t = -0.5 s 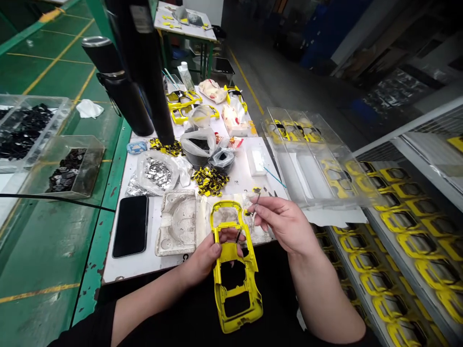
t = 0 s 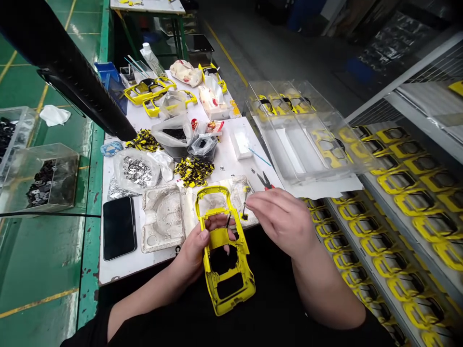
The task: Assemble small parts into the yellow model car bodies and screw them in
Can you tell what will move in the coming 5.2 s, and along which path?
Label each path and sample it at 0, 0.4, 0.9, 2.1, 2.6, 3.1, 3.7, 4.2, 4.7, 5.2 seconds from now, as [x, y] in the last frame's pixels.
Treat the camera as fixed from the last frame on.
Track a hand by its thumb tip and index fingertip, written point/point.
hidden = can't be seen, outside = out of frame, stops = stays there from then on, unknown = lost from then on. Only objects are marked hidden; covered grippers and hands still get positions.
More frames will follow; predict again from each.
yellow model car body: [224, 251] [237, 269] [244, 267] [253, 272] [251, 276] [240, 278] [237, 276] [241, 273] [250, 273] [251, 272]
thin rod part with yellow ends: [245, 203] [255, 231] [267, 235] [264, 228] [256, 219] [230, 222] [230, 220] [240, 221] [247, 218] [247, 214]
left hand: [208, 231]/[227, 218] [221, 247]/[244, 235] [230, 242]/[251, 236] [241, 247]/[258, 240] [230, 237]/[250, 228] [218, 222]/[237, 214] [230, 217]/[237, 214] [234, 216]/[237, 215] [242, 216]/[237, 212] [243, 214]/[236, 204]
right hand: [252, 207]/[239, 207] [260, 223]/[259, 221] [269, 226]/[271, 223] [275, 230]/[276, 234] [264, 226]/[261, 228] [238, 224]/[234, 226] [238, 225]/[235, 231] [252, 221]/[246, 203] [261, 218]/[257, 203] [261, 216]/[256, 202]

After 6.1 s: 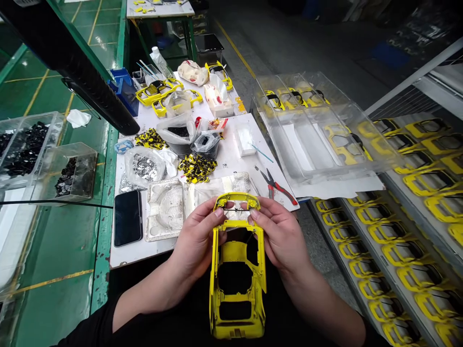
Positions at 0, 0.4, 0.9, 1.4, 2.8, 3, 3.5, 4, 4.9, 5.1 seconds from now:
yellow model car body: [237, 265] [227, 258] [220, 245] [213, 240] [219, 246] [224, 244] [226, 248] [223, 247] [219, 246] [219, 246]
thin rod part with yellow ends: [237, 211] [223, 207] [209, 203] [198, 200] [210, 203] [212, 201] [215, 203] [217, 203] [213, 203] [212, 203]
black electric screwdriver: [76, 63] [76, 63] [76, 63] [76, 63] [76, 63] [76, 63] [76, 63] [76, 63] [92, 63] [87, 62]
left hand: [227, 209]/[226, 201] [215, 220]/[218, 204] [206, 205]/[208, 199] [195, 203]/[197, 197] [205, 207]/[209, 197] [209, 209]/[210, 198] [212, 212]/[213, 199] [210, 211]/[216, 202] [206, 211]/[213, 201] [206, 211]/[212, 200]
right hand: [251, 211]/[252, 199] [239, 205]/[239, 191] [192, 136]/[187, 136] [184, 136]/[184, 140] [217, 166]/[212, 164] [233, 184]/[229, 181] [226, 182]/[222, 179] [215, 162]/[212, 156] [151, 153]/[146, 145] [151, 154]/[144, 150]

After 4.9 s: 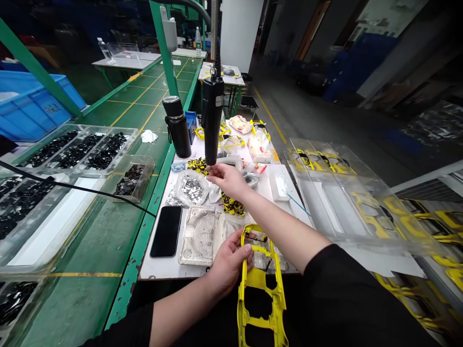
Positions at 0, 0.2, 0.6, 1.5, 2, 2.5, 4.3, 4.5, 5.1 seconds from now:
black electric screwdriver: [212, 120] [214, 121] [206, 114] [211, 125] [211, 125] [211, 125] [219, 127] [219, 124] [213, 117]
right hand: [207, 178]/[205, 171] [209, 180]/[205, 175] [202, 188]/[202, 183] [217, 203]/[210, 196] [252, 212]/[247, 210] [265, 217]/[260, 212] [213, 182]/[213, 174] [208, 186]/[207, 178] [203, 192]/[198, 187]

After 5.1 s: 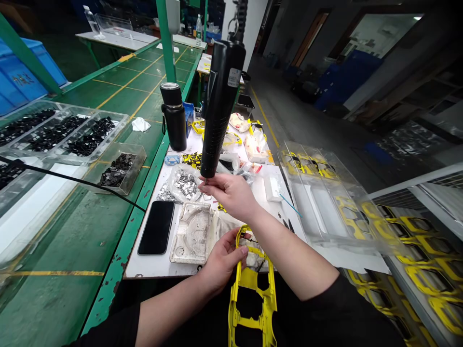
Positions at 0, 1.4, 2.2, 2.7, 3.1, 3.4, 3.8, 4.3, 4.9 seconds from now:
black electric screwdriver: [219, 109] [308, 199] [290, 200] [291, 199] [290, 195] [290, 194] stops
right hand: [200, 188]/[195, 183] [301, 205]/[278, 194] [267, 212]/[262, 204] [270, 208]/[262, 202] [272, 203]/[262, 199] [271, 200]/[263, 199] [272, 199]/[265, 200] stops

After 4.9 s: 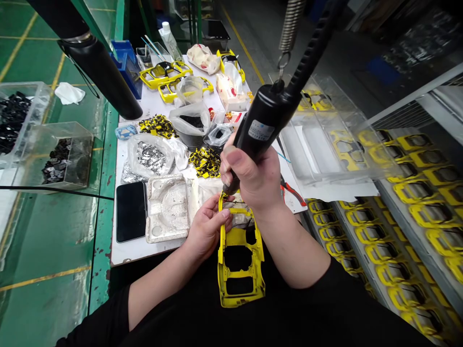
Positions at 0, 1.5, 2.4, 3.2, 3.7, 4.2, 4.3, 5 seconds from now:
yellow model car body: [240, 250] [243, 252] [255, 255] [255, 256] [243, 252] [237, 252] [235, 252] [229, 253]
thin rod part with yellow ends: hidden [238, 204] [251, 204] [249, 203] [236, 202] [229, 202] [227, 202] [226, 205]
black electric screwdriver: [259, 131] [239, 106] [69, 3] stops
left hand: [233, 210]/[232, 198] [234, 212]/[233, 198] [252, 219]/[251, 200] [250, 228]/[254, 197] [228, 220]/[243, 191] [226, 222]/[237, 194] [224, 223]/[235, 198] [220, 223]/[238, 201]
right hand: [220, 146]/[229, 157] [228, 144]/[232, 139] [270, 255]/[255, 225] [269, 261]/[252, 225] [258, 252]/[243, 224] [260, 205]/[255, 205] [241, 162]/[241, 166] unknown

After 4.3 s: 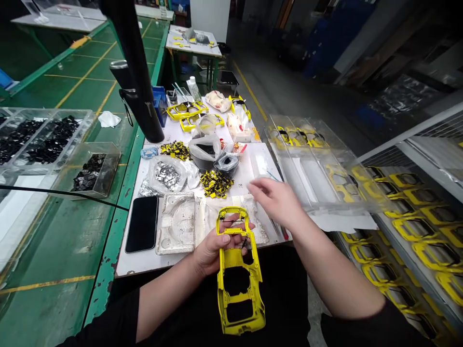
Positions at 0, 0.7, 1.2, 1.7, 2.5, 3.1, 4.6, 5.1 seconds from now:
black electric screwdriver: [137, 63] [137, 63] [137, 63] [137, 63] [221, 130] [176, 75] [308, 193] [302, 194]
left hand: [230, 240]/[240, 218] [227, 240]/[243, 221] [229, 240]/[243, 220] [228, 240]/[243, 221] [229, 240]/[246, 230] [230, 241]/[247, 233] [230, 241]/[245, 225] [231, 241]/[244, 227]

